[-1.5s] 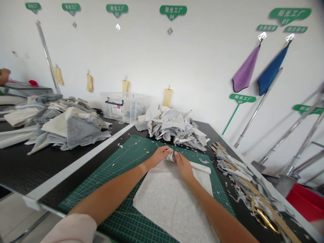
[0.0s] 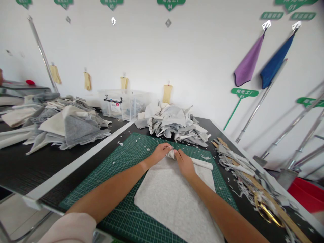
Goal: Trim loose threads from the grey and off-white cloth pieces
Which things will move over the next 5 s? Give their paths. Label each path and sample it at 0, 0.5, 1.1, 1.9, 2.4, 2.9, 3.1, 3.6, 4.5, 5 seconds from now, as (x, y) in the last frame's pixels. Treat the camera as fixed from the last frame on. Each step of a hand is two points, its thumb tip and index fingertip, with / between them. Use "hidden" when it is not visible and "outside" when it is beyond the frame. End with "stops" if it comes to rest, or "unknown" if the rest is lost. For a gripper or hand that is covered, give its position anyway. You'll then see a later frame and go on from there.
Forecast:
off-white cloth piece: (175, 192) (175, 193) (175, 193) (175, 193) (174, 187) (174, 186) (176, 190) (175, 191) (178, 186) (178, 186)
small blue thread snips: (175, 151) (175, 152) (174, 151) (178, 149) (186, 148) (193, 151) (198, 159) (202, 156) (199, 155) (202, 154)
left hand: (172, 147)/(173, 150) (173, 148)/(173, 151) (173, 149)/(173, 151) (172, 148)/(172, 150) (159, 141)/(160, 142) (153, 140)/(154, 138) (171, 155)/(173, 155) (178, 157)/(181, 154) (195, 157)/(193, 154) (193, 152)/(193, 153)
right hand: (176, 151)/(176, 157) (176, 152)/(176, 157) (176, 152)/(176, 158) (181, 149)/(178, 156) (185, 147)/(183, 154) (191, 150)/(192, 155) (195, 161)/(194, 158) (198, 155)/(198, 158) (199, 152)/(204, 158) (200, 154)/(199, 152)

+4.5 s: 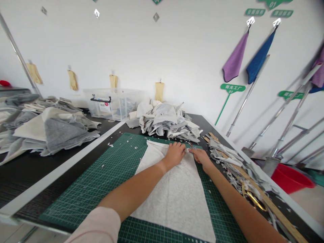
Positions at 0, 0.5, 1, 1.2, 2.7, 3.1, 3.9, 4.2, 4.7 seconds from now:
right hand: (190, 148)/(195, 154) (191, 150)/(191, 148) (190, 150)/(189, 152) (191, 149)/(190, 154) (191, 149)/(192, 156) (189, 150)/(191, 157) (188, 150)/(189, 156) stops

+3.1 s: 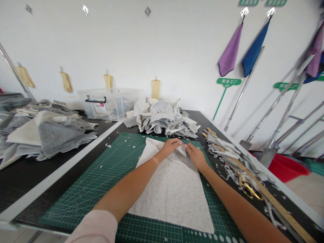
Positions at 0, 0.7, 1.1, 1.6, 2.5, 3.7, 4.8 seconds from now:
off-white cloth piece: (170, 180) (170, 180) (170, 180) (170, 180) (170, 180) (169, 181) (147, 124)
small blue thread snips: (186, 146) (185, 145) (185, 145) (185, 146) (185, 146) (185, 150) (223, 128)
left hand: (182, 143)/(183, 144) (182, 143)/(182, 144) (182, 144)/(183, 145) (182, 144)/(183, 146) (182, 144)/(183, 146) (175, 126)/(178, 127) (104, 53)/(114, 59)
right hand: (187, 146)/(188, 153) (186, 146)/(187, 152) (185, 147)/(186, 152) (185, 147)/(186, 151) (186, 147)/(187, 152) (182, 153)/(183, 157) (213, 130)/(217, 135)

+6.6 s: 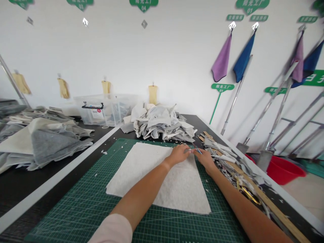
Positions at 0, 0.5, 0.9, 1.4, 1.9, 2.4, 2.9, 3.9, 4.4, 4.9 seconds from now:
small blue thread snips: (197, 151) (196, 150) (193, 150) (191, 150) stops
right hand: (193, 150)/(192, 151) (194, 150)/(192, 152) (194, 149)/(193, 156) stops

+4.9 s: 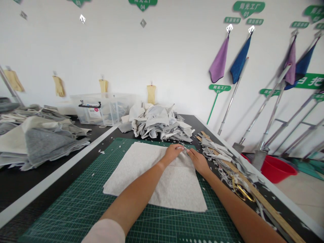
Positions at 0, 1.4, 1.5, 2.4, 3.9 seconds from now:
off-white cloth piece: (159, 174) (159, 174) (159, 174) (158, 173) (182, 161)
small blue thread snips: (186, 149) (190, 151) (190, 151) (188, 155) (255, 117)
left hand: (183, 149)/(185, 149) (185, 149)/(185, 149) (185, 149)/(185, 149) (179, 141)/(180, 141) (131, 95)/(134, 103)

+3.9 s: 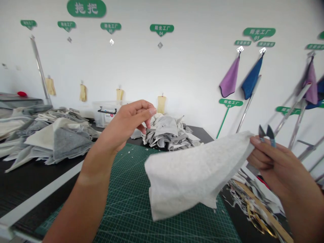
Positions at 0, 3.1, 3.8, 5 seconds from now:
off-white cloth piece: (192, 174) (182, 195) (177, 199) (178, 199)
small blue thread snips: (269, 138) (216, 146) (204, 163) (198, 161)
left hand: (156, 110)/(156, 116) (160, 134)/(161, 134) (172, 153)/(174, 150) (190, 161)/(189, 160)
right hand: (250, 140)/(265, 154) (210, 145)/(211, 153) (200, 161)/(199, 162) (198, 161)/(196, 163)

